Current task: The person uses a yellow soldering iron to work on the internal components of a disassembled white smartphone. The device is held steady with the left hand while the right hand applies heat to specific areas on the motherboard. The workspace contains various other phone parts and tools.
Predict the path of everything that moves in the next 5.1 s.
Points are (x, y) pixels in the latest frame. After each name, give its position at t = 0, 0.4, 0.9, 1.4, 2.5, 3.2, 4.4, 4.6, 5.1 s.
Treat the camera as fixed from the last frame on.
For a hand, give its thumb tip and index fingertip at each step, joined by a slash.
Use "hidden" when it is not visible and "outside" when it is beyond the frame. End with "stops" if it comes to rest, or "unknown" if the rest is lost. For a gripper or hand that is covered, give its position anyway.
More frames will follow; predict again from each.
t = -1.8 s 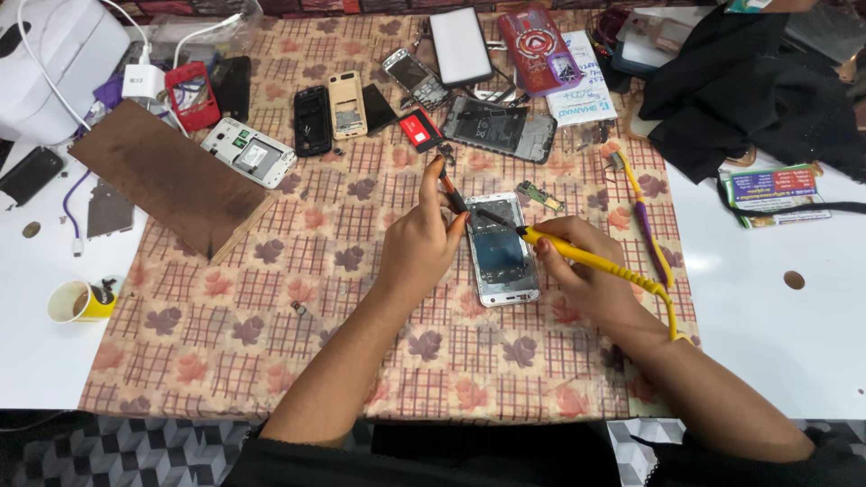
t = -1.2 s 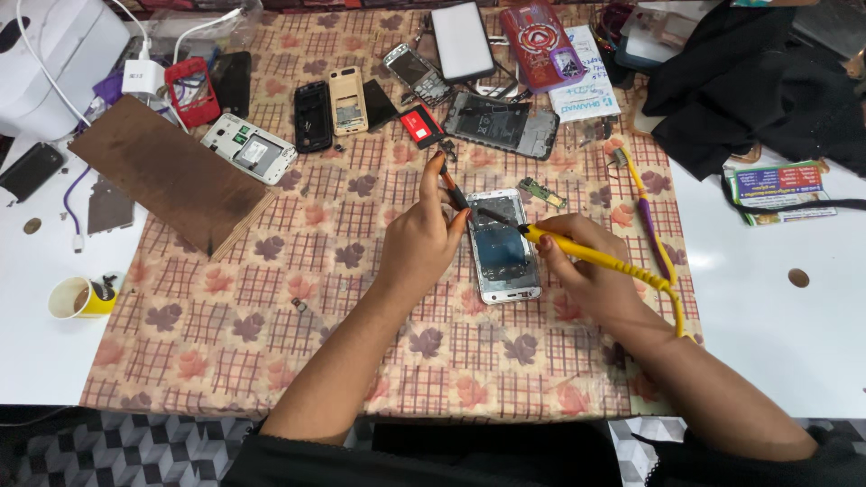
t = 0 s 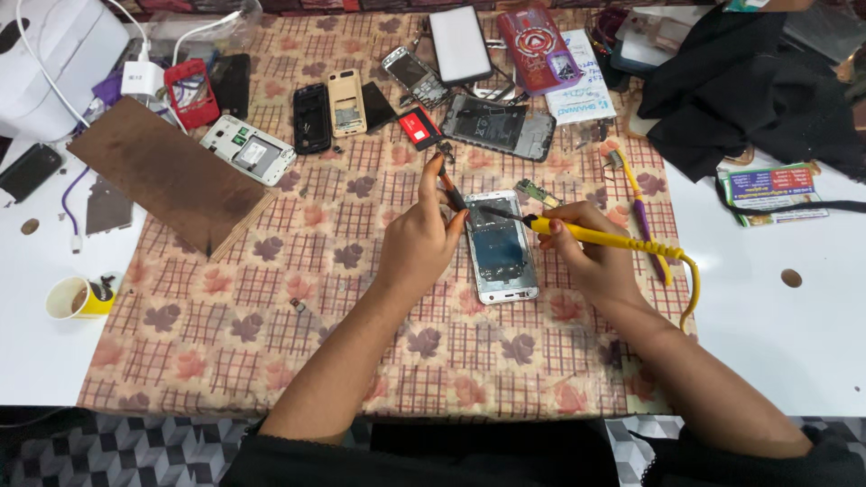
right hand: (552, 224)/(547, 220) (549, 228)/(545, 225) (557, 223)/(552, 215) (552, 224)/(548, 220) (553, 222)/(549, 216) (570, 209)/(562, 211) stops

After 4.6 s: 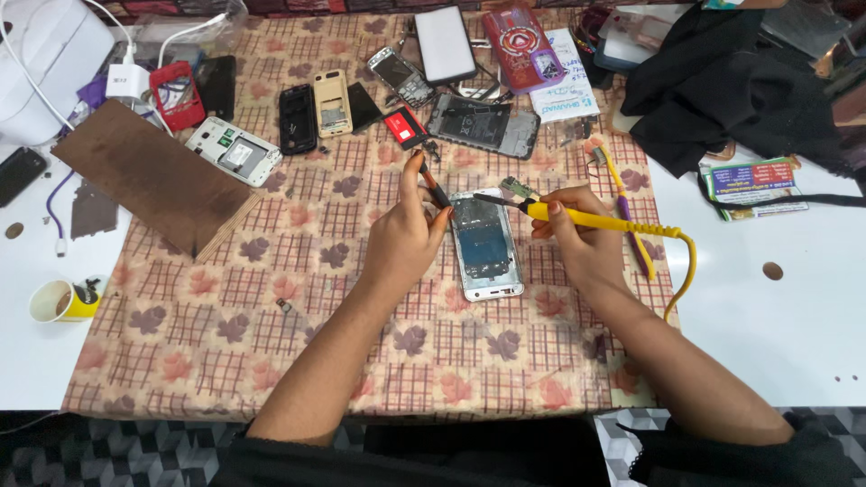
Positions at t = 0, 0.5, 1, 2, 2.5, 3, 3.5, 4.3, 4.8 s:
yellow soldering iron: (575, 216) (572, 220) (574, 217) (573, 221) (569, 233) (562, 249) (583, 209) (570, 229) (565, 245)
right hand: (553, 205)/(546, 204) (550, 209)/(543, 205) (553, 205)/(547, 207) (550, 211)/(547, 209) (542, 222)/(539, 216) (534, 229)/(536, 227) (552, 205)/(548, 190) (540, 224)/(541, 216) (536, 238)/(533, 225)

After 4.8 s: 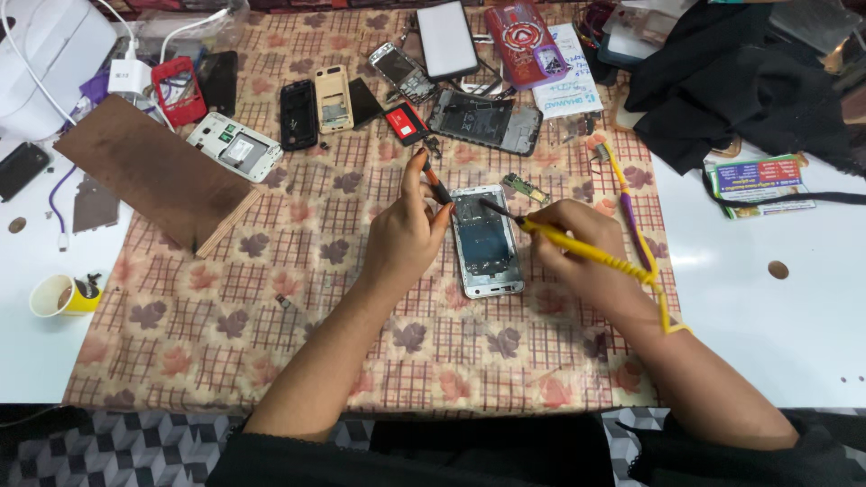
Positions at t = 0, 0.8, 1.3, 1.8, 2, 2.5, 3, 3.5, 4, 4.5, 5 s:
yellow soldering iron: (568, 243) (560, 254) (567, 233) (570, 232) (581, 224) (576, 230) (574, 234) (575, 240) (573, 240) (571, 238) (570, 245)
right hand: (540, 236)/(536, 223) (524, 241)/(528, 227) (531, 229)/(528, 209) (535, 224)/(536, 211) (549, 214)/(549, 202) (544, 221)/(543, 210) (540, 224)/(544, 215) (536, 226)/(539, 220) (536, 226)/(538, 219) (536, 225)/(541, 218) (532, 231)/(542, 221)

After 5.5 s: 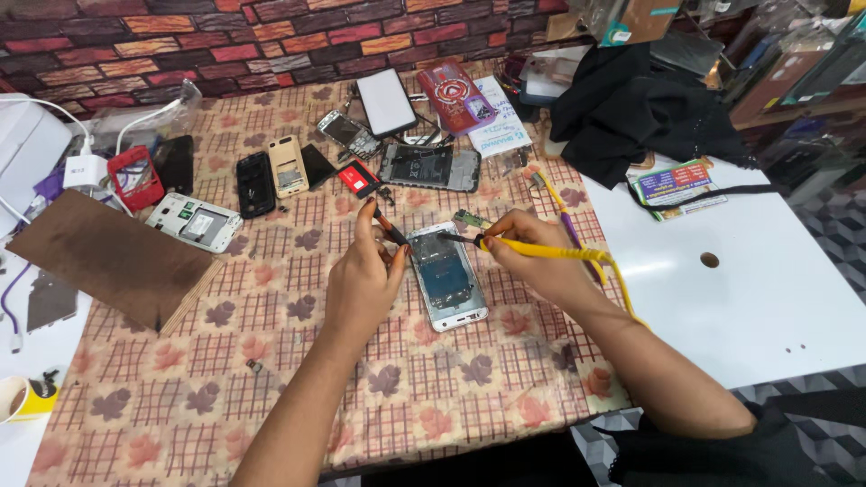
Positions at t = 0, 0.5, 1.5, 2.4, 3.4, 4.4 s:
yellow soldering iron: (528, 249) (532, 229) (517, 270) (520, 237) (522, 247) (520, 248)
right hand: (489, 245)/(490, 242) (503, 227)/(498, 225) (485, 256)/(484, 253) (488, 242)/(487, 223) (490, 245)/(489, 239) (489, 246)/(490, 242)

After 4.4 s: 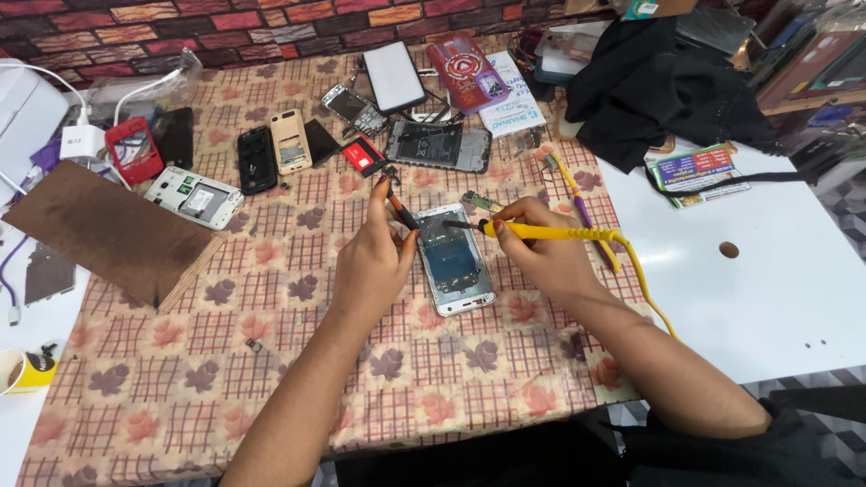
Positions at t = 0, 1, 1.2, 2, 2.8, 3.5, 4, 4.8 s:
yellow soldering iron: (532, 231) (532, 232) (533, 230) (531, 234) (529, 237) (529, 253) (537, 235) (536, 227)

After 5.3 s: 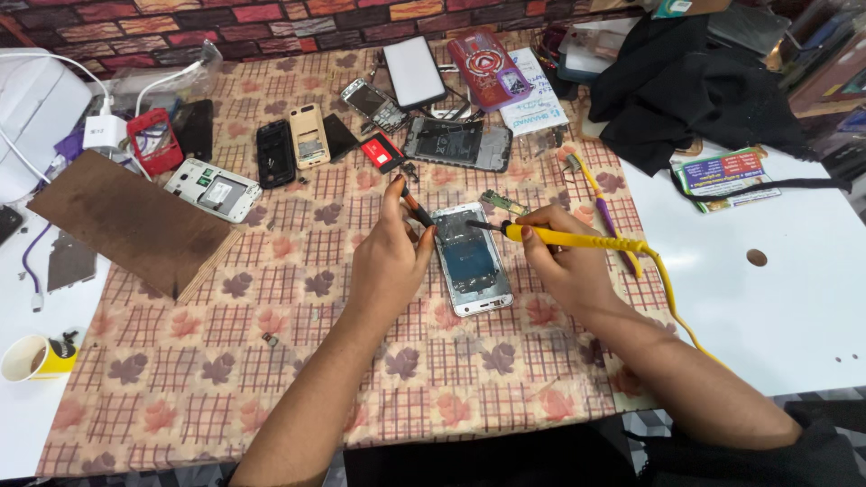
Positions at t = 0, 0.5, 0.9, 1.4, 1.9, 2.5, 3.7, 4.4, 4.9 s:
yellow soldering iron: (555, 238) (552, 240) (562, 233) (555, 237) (554, 239) (552, 239) (552, 243) (553, 241) (545, 257)
right hand: (526, 232)/(523, 227) (523, 234)/(521, 228) (533, 225)/(532, 217) (525, 232)/(526, 226) (526, 236)/(524, 227) (523, 235)/(524, 229) (520, 236)/(522, 227) (522, 235)/(522, 227) (514, 247)/(515, 234)

